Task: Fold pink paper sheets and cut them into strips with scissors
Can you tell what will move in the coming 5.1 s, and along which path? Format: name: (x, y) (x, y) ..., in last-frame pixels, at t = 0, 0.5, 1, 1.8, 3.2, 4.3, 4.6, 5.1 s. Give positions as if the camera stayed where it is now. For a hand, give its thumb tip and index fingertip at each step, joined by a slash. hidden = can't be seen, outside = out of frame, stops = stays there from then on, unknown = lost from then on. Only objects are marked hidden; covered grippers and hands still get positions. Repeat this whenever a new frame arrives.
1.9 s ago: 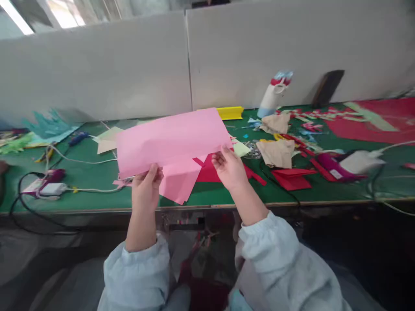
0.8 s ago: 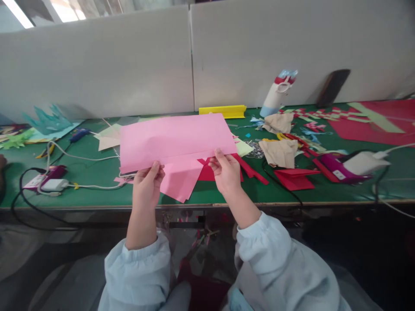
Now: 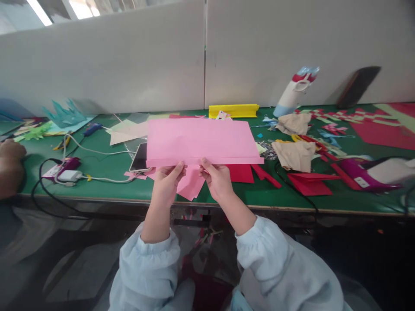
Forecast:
pink paper sheet with folded edge: (201, 142) (199, 143) (190, 141) (187, 144) (198, 150) (191, 143) (197, 148) (207, 150)
left hand: (185, 163)/(183, 164) (184, 163)/(181, 164) (179, 162)/(176, 162) (178, 160)/(174, 162) (178, 162)/(176, 162) (177, 159)/(176, 162) (165, 153)/(173, 161) (173, 169)/(170, 163)
right hand: (201, 159)/(202, 165) (201, 159)/(200, 165) (207, 157)/(202, 162) (210, 155)/(209, 159) (215, 153)/(217, 158) (217, 150)/(217, 153) (215, 152)/(218, 153) (234, 143)/(239, 144)

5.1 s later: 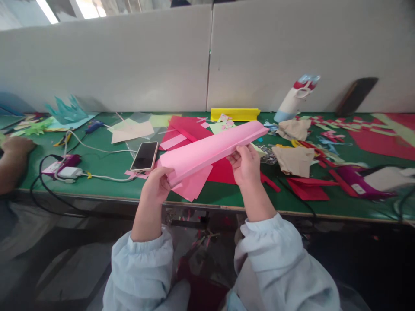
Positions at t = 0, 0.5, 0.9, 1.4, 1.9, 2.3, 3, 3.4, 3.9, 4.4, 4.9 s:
pink paper sheet with folded edge: (209, 152) (198, 138) (200, 142) (199, 148) (195, 150) (187, 159) (188, 164) (206, 155) (209, 155) (208, 167) (204, 175)
left hand: (174, 169)/(171, 163) (181, 163)/(177, 159) (173, 158)/(170, 154) (168, 158)/(164, 158) (160, 160)/(157, 160) (151, 164)/(147, 164) (153, 167)/(149, 168) (162, 170)/(164, 177) (164, 170)/(164, 173) (170, 182)/(163, 192) (166, 189)/(155, 201)
right hand: (236, 146)/(240, 147) (213, 153)/(222, 157) (213, 155)/(218, 157) (212, 158)/(213, 156) (226, 152)/(227, 153) (240, 148)/(240, 152) (233, 165)/(232, 164) (245, 159)/(247, 156) (249, 160)/(253, 158) (246, 174)/(251, 174) (250, 182)/(254, 182)

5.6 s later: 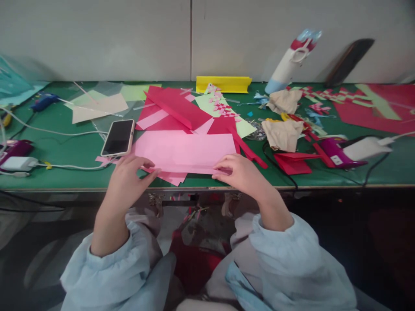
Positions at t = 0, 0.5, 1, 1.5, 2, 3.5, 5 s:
left hand: (158, 169)/(153, 168) (186, 176)/(189, 162) (194, 181)/(193, 163) (210, 183)/(203, 167) (212, 182)/(206, 167) (183, 176)/(179, 164) (152, 162)/(150, 160)
right hand: (213, 175)/(214, 171) (210, 164)/(209, 165) (218, 167)/(212, 170) (228, 169)/(224, 171) (229, 169)/(227, 172) (203, 169)/(199, 172) (195, 171)/(193, 170)

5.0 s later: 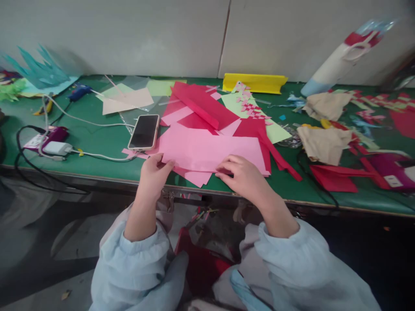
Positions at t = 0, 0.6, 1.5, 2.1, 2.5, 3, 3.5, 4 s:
pink paper sheet with folded edge: (214, 153) (228, 159) (231, 161) (228, 162) (228, 162) (189, 146) (209, 140) (216, 137)
left hand: (176, 160)/(174, 157) (185, 163)/(182, 166) (179, 159)/(175, 158) (172, 156)/(170, 162) (170, 156)/(169, 160) (149, 151)/(145, 155) (166, 160)/(158, 159) (153, 166)/(151, 182)
right hand: (218, 173)/(216, 172) (195, 172)/(196, 148) (189, 166)/(188, 155) (192, 170)/(192, 157) (192, 170)/(194, 161) (215, 163)/(214, 152) (232, 141)/(222, 143) (249, 139)/(244, 144)

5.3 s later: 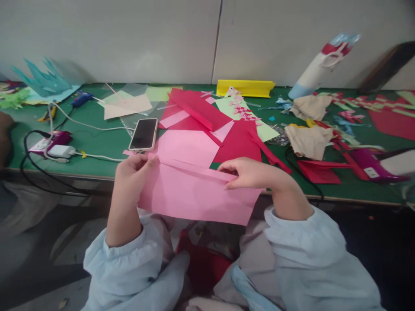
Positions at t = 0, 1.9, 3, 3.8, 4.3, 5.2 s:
pink paper sheet with folded edge: (200, 191) (213, 184) (202, 176) (235, 137) (265, 136) (265, 138)
right hand: (226, 188)/(216, 178) (241, 162)/(238, 158) (308, 124)/(298, 127) (276, 144)/(270, 149) (329, 124)/(319, 127) (314, 129)/(320, 127)

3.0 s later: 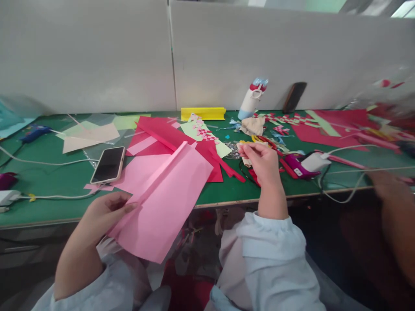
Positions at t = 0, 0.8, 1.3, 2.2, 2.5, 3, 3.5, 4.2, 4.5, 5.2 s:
pink paper sheet with folded edge: (163, 202) (186, 164) (210, 159) (212, 160) (208, 161) (204, 162) (208, 162) (207, 160) (206, 160) (196, 165)
red and yellow handled scissors: (257, 139) (257, 139) (257, 139) (256, 139) (260, 132) (267, 128) (271, 130) (250, 121) (243, 124) (220, 137)
left hand: (138, 206)/(134, 205) (160, 180)/(152, 180) (185, 173)/(178, 173) (188, 170)/(182, 173) (185, 171)/(179, 175) (182, 172)/(176, 173) (185, 171)/(179, 173) (186, 172)/(179, 172) (186, 172)/(176, 172) (170, 169)/(168, 158)
right hand: (243, 145)/(240, 146) (229, 160)/(227, 165) (264, 141)/(259, 143) (259, 143)/(263, 141) (262, 137)/(265, 135) (269, 131)/(269, 131) (269, 132)/(268, 133) (256, 131)/(257, 129) (247, 125)/(246, 126) (217, 136)/(220, 136)

